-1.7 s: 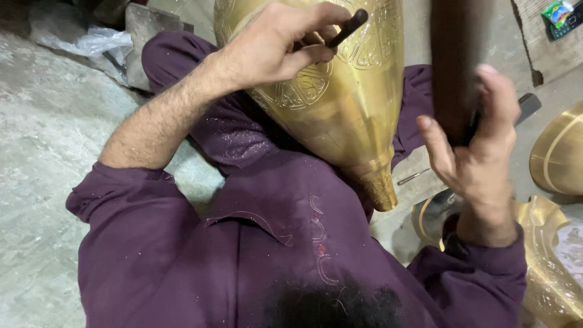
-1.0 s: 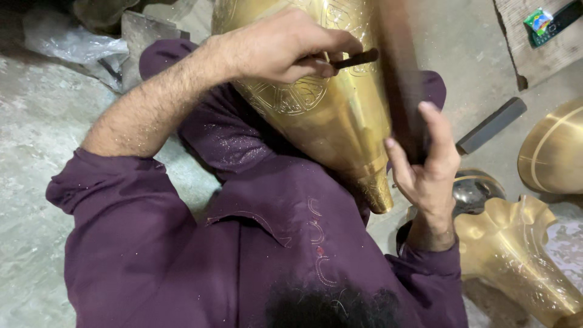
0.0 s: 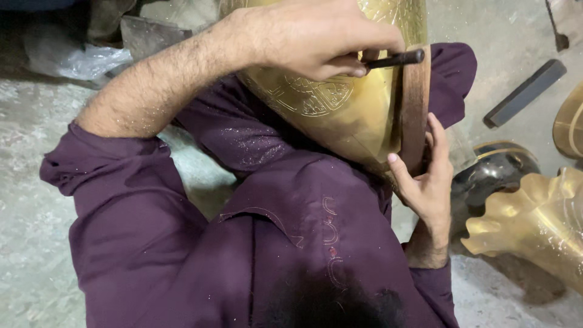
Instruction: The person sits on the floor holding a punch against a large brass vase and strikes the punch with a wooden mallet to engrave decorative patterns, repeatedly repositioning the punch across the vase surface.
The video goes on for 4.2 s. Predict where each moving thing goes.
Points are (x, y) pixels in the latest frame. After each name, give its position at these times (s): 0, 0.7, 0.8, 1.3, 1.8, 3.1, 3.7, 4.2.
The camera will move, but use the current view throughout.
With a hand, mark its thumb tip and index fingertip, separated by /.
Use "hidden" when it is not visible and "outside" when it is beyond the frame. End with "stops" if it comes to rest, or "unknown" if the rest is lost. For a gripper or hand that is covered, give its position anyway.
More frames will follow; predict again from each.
dark metal punch: (394, 60) (391, 79) (390, 84) (382, 98) (374, 107) (373, 81) (306, 57) hidden
wooden mallet bar: (414, 109) (495, 126) (472, 126) (416, 126) (452, 165) (410, 103) (427, 28) (333, 61)
left hand: (363, 75)/(397, 55) (357, 90)/(400, 74) (355, 90)/(397, 78) (348, 98)/(382, 99) (340, 96)/(375, 104) (344, 85)/(380, 75) (329, 59)/(313, 43) (319, 78)/(297, 72)
right hand: (393, 156)/(435, 116) (410, 155)/(494, 153) (392, 157)/(458, 150) (374, 158)/(420, 158) (370, 155)/(417, 153) (378, 150)/(427, 128) (502, 59)/(473, 18) (439, 57)/(406, 10)

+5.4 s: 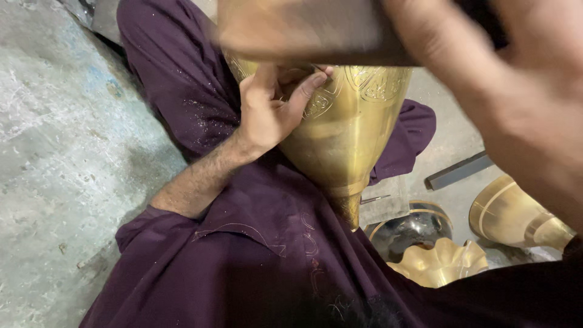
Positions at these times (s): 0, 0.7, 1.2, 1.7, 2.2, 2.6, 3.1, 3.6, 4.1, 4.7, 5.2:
dark metal punch: hidden (330, 55) (357, 39) (372, 48) (391, 78) (385, 116) (384, 125) (382, 137) (375, 104) (329, 74) (354, 78)
wooden mallet bar: (360, 27) (429, 20) (545, 23) (455, 40) (494, 87) (443, 151) (400, 141) (451, 170) (440, 113) (426, 64) (318, 98)
left hand: (320, 80)/(306, 61) (330, 75)/(325, 50) (346, 72)/(357, 32) (357, 77)/(380, 34) (360, 97)/(394, 72) (354, 121)/(388, 118) (350, 130)/(383, 121) (352, 138)/(385, 137) (347, 117)/(384, 97) (324, 96)/(330, 62) (321, 104)/(313, 85)
right hand: (399, 27)/outside (552, 37)/outside (549, 56)/(530, 1) (501, 85)/(525, 37) (469, 107)/(519, 84) (421, 161)/(464, 156) (396, 171)/(425, 148) (411, 165)/(457, 161) (450, 140)/(485, 119) (504, 98)/(509, 67) (445, 106)/(418, 80)

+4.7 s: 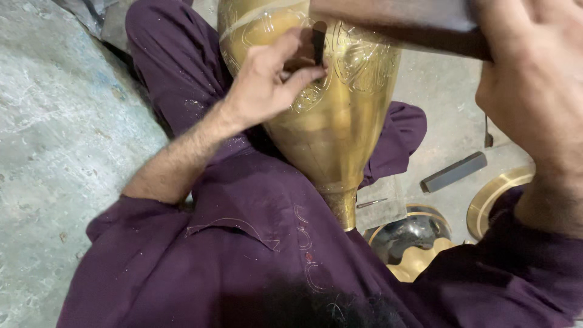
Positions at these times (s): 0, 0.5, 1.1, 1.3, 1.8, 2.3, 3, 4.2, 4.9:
dark metal punch: (319, 44) (344, 45) (378, 46) (377, 57) (379, 84) (374, 114) (372, 117) (310, 63) (328, 61)
wooden mallet bar: (414, 23) (306, 46) (433, 79) (513, 91) (431, 91) (428, 166) (428, 175) (409, 82) (337, 49)
left hand: (315, 68)/(319, 29) (312, 78)/(304, 57) (355, 71)/(388, 29) (352, 80)/(387, 48) (351, 94)/(385, 77) (342, 108)/(370, 110) (342, 110)/(375, 118) (328, 77)/(320, 51) (320, 83)/(315, 62)
right hand: (495, 52)/(497, 12) (436, 43)/(406, 13) (418, 111)/(443, 112) (437, 114)/(462, 100) (423, 111)/(450, 106) (391, 144)/(402, 152) (398, 147)/(416, 148) (427, 118)/(444, 93) (440, 92)/(450, 74)

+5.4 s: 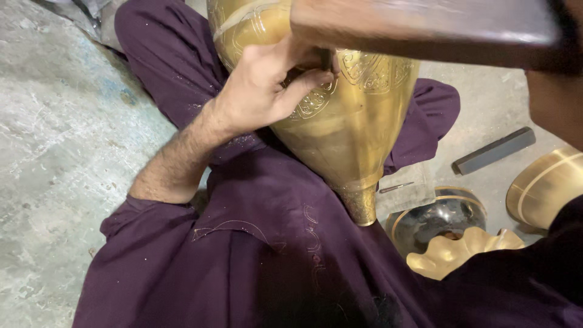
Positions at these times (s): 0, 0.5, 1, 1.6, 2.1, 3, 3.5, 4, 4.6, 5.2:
dark metal punch: (326, 60) (368, 3) (404, 96) (379, 123) (387, 116) (407, 61) (401, 18) (379, 7) (299, 14) (329, 10)
wooden mallet bar: (437, 29) (449, 64) (435, 99) (414, 161) (473, 170) (538, 119) outside (517, 2) outside outside
left hand: (319, 78)/(321, 54) (352, 46)/outside (363, 96)/(406, 99) (345, 104)/(384, 136) (351, 98)/(389, 124) (367, 73)/(411, 62) (366, 52)/(414, 5) (347, 42)/outside (322, 47)/(309, 0) (333, 47)/outside
right hand: (466, 76)/(485, 42) (472, 109)/(499, 78) (421, 129)/(443, 118) (424, 115)/(442, 126) (440, 115)/(463, 124) (457, 107)/(484, 105) (522, 84)/(546, 80) (554, 42)/outside outside (527, 28)/outside

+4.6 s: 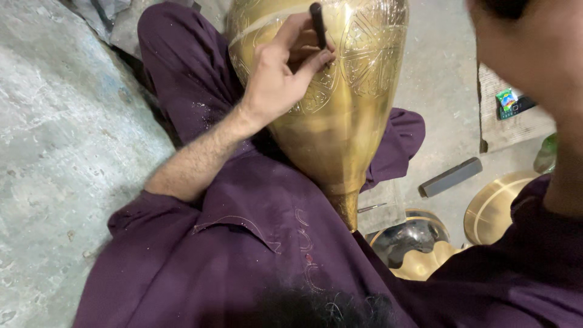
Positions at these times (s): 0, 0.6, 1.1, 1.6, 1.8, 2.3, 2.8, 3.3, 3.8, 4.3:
dark metal punch: (319, 26) (338, 27) (345, 36) (379, 35) (388, 51) (381, 94) (366, 112) (374, 106) (383, 71) (377, 66)
wooden mallet bar: (506, 7) (421, 20) (429, 29) (468, 38) (469, 59) (469, 153) (392, 152) (435, 163) (459, 113) (450, 95)
left hand: (331, 52)/(328, 16) (338, 54)/(339, 15) (342, 54)/(342, 14) (356, 60)/(376, 27) (362, 70)/(391, 48) (349, 93)/(384, 95) (338, 95)/(366, 119) (343, 91)/(376, 109) (353, 78)/(381, 68) (350, 78)/(379, 63)
right hand: (483, 20)/(496, 20) (464, 55)/(485, 32) (468, 57)/(480, 37) (472, 62)/(495, 38) (449, 84)/(472, 71) (416, 126)/(433, 130) (389, 139)/(405, 139) (404, 138)/(414, 140) (420, 114)/(435, 114) (429, 112)/(450, 106)

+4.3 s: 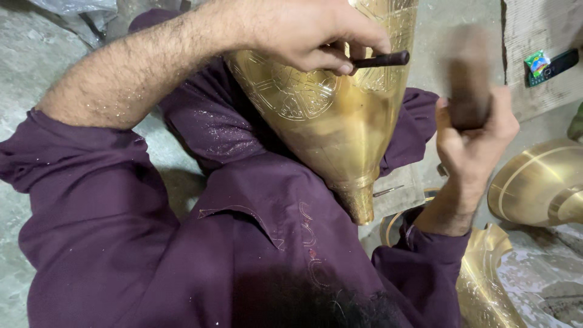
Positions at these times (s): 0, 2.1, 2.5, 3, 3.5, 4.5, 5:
dark metal punch: (380, 61) hidden (371, 41) (394, 87) (391, 93) (354, 55) (306, 73)
wooden mallet bar: (468, 80) (422, 146) (424, 135) (425, 102) (492, 132) (449, 55) (337, 50)
large engraved brass vase: (326, 82) (336, 99) (332, 94) stops
left hand: (350, 77)/(382, 58) (276, 66)/(261, 90) (350, 71)/(369, 32) (362, 99)/(399, 83) (359, 98)/(398, 92) (334, 77)/(351, 42) (317, 82)/(303, 65)
right hand: (444, 101)/(468, 94) (389, 142)/(393, 144) (390, 146)/(402, 135) (417, 131)/(437, 121) (428, 124)/(449, 120) (481, 93)/(513, 69) (463, 67)/(458, 62)

